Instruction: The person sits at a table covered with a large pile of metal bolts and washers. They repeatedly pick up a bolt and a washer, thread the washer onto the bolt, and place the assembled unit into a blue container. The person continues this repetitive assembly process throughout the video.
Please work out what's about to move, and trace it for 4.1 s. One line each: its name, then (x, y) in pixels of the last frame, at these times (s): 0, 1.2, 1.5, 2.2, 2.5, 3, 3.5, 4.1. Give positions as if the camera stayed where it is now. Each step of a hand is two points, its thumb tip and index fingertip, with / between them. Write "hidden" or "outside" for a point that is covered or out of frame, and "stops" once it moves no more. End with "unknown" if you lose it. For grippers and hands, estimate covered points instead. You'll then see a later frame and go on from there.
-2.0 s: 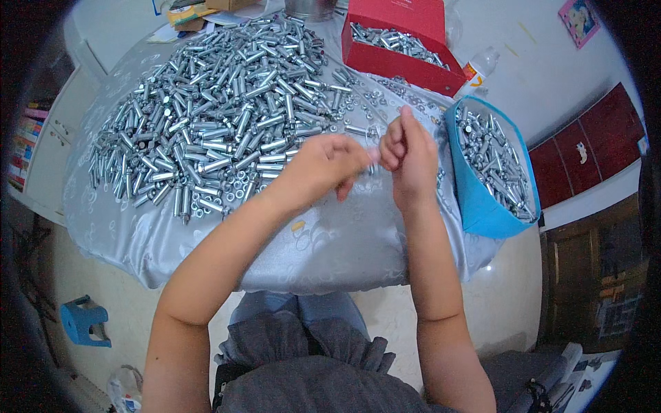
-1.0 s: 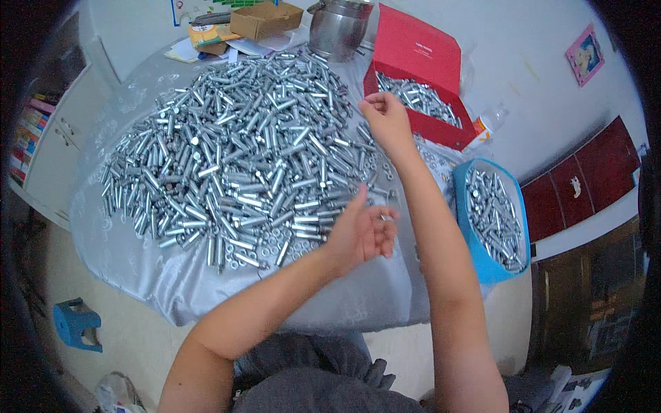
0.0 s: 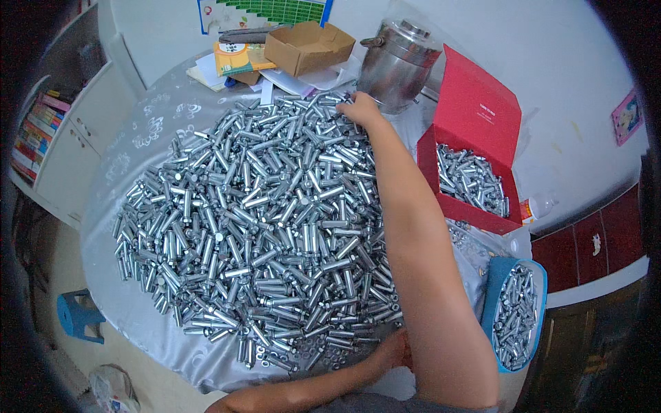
handful of metal bolts: hidden hidden hidden hidden (356, 94) (323, 99) (367, 106) (451, 267)
left hand: (410, 328)/(424, 339) (418, 330)/(426, 340) (421, 332)/(427, 343) (428, 335)/(433, 338) (429, 334)/(436, 337) (430, 335)/(436, 338) (430, 338)/(433, 342) (420, 312)/(428, 324)
right hand: (337, 107)/(353, 99) (321, 109)/(337, 102) (330, 114)/(343, 106) (338, 104)/(348, 118) (350, 96)/(356, 103) (320, 100)/(339, 98) (354, 90)/(353, 95) (442, 201)/(431, 207)

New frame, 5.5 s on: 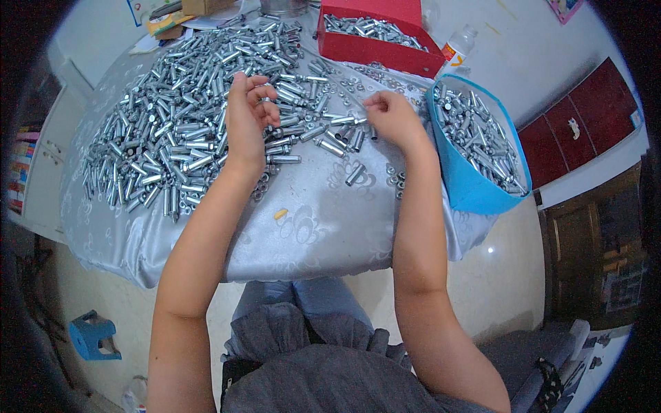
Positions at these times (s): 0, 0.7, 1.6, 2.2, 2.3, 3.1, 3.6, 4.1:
metal bolt sleeve: hidden hidden (346, 124) (345, 111) (343, 110) (338, 110) stops
left hand: (236, 74)/(268, 81) (247, 77)/(270, 84) (211, 92)/(214, 78) (180, 108)/(181, 105) (182, 107)/(185, 102) (160, 86)/(159, 82) (169, 78)/(164, 74) (160, 73)/(160, 72)
right hand: (371, 114)/(367, 108) (350, 73)/(344, 61) (349, 135)/(353, 130) (349, 115)/(355, 108) (348, 115)/(354, 108) (346, 116)/(350, 108) stops

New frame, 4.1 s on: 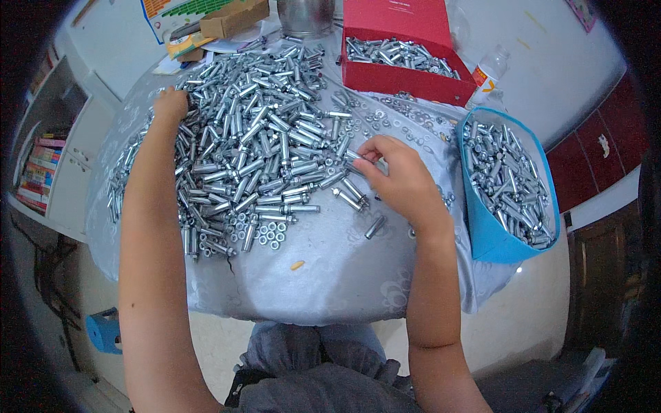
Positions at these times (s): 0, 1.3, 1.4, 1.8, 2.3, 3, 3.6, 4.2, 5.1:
metal bolt sleeve: (354, 157) (322, 167) (325, 165) (322, 155) (325, 150) (291, 183) hidden hidden hidden
threaded metal bolt: hidden (294, 160) (267, 166) (288, 170) (275, 166) (306, 183) hidden hidden hidden
left hand: (182, 100)/(182, 98) (290, 171)/(289, 162) (277, 161)/(280, 155) (302, 171)/(301, 172) (291, 158)/(294, 166) (311, 168)/(315, 170) (295, 156)/(299, 171) (306, 160)/(303, 182) (307, 163)/(303, 186)
right hand: (363, 165)/(369, 156) (327, 176)/(315, 152) (328, 175)/(318, 153) (323, 167)/(325, 145) (323, 160)/(328, 140) (310, 190)/(309, 168) (429, 190)/(428, 180) (433, 190)/(434, 173) (438, 175)/(430, 161)

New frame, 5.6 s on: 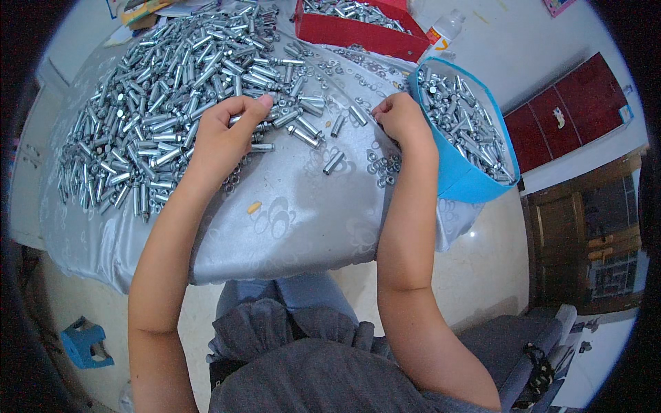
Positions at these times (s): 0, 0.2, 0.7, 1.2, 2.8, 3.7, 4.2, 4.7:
threaded metal bolt: hidden hidden hidden hidden (254, 110) (254, 111) (240, 108) (249, 115)
flat metal washer: (374, 114) (372, 109) (367, 107) (328, 99) (268, 111) (280, 147) stops
small metal lock washer: hidden hidden hidden hidden hidden (276, 107) (293, 156) (292, 156)
left hand: (267, 98)/(262, 122) (267, 100)/(265, 120) (265, 96)/(259, 120) (264, 98)/(266, 117) (261, 103)/(264, 105) (269, 103)/(271, 110) (256, 96)/(260, 105) (261, 96)/(263, 109)
right hand: (380, 114)/(381, 112) (377, 112)/(379, 108) (373, 114)/(372, 108) (332, 104)/(331, 99) (275, 119)/(270, 104) (284, 111)/(284, 106) (302, 149)/(304, 147) (288, 147)/(290, 139)

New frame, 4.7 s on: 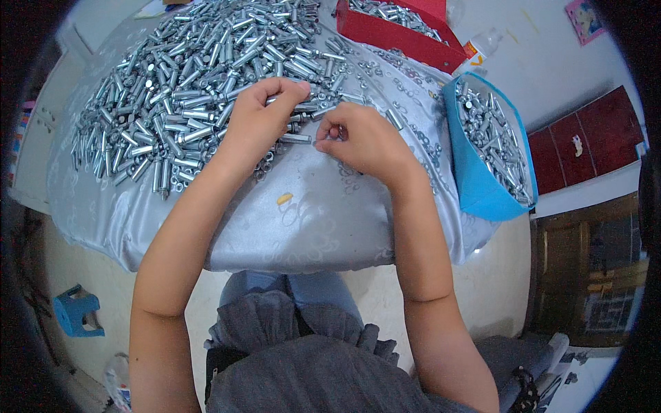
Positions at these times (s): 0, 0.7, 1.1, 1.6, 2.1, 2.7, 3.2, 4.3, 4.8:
threaded metal bolt: (292, 104) (306, 117) (300, 108) (297, 107) (295, 99) (304, 105) (312, 111) hidden hidden
flat metal washer: (316, 142) (315, 116) (309, 108) (304, 106) (301, 98) hidden hidden hidden hidden
small metal lock washer: (329, 152) (330, 151) (330, 151) (330, 152) (330, 152) (317, 137) (320, 111) (308, 112) hidden
left hand: (306, 86)/(305, 100) (307, 106)/(299, 119) (298, 97)/(296, 110) (295, 96)/(304, 105) (294, 85)/(299, 103) (300, 93)/(305, 108) (308, 101)/(313, 113) (314, 91)/(315, 113) (304, 83)/(307, 102)
right hand: (324, 142)/(327, 134) (320, 123)/(325, 120) (314, 119)/(322, 107) (310, 115)/(315, 105) (337, 150)/(342, 139) (325, 138)/(326, 129) (326, 120)/(327, 111) (320, 115)/(318, 93) (332, 103)/(331, 98)

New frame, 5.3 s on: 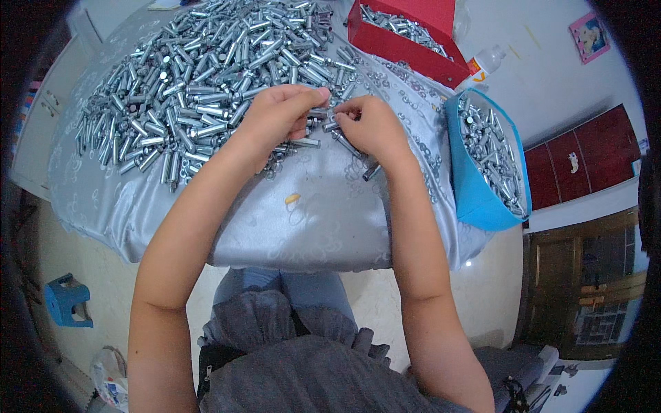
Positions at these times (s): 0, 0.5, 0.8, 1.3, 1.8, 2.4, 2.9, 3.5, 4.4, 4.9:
threaded metal bolt: hidden hidden hidden hidden (319, 105) (317, 104) (310, 104) (308, 104) (305, 103) (312, 108)
metal hex nut: hidden hidden (328, 114) (340, 100) (327, 104) (323, 103) (318, 104) (316, 105) (315, 104) (321, 110)
left hand: (325, 91)/(323, 107) (331, 97)/(326, 115) (328, 97)/(325, 115) (323, 89)/(323, 106) (320, 96)/(316, 111) (323, 80)/(319, 109) (312, 79)/(316, 99) (312, 81)/(307, 106) (309, 81)/(302, 105) (315, 83)/(305, 107)
right hand: (342, 117)/(343, 116) (335, 115)/(343, 115) (332, 119)/(344, 117) (343, 101)/(344, 101) (335, 102)/(332, 100) (331, 101)/(322, 93) (326, 115)/(329, 102) (329, 122)/(329, 96) (324, 115)/(323, 98) (324, 124)/(330, 118)

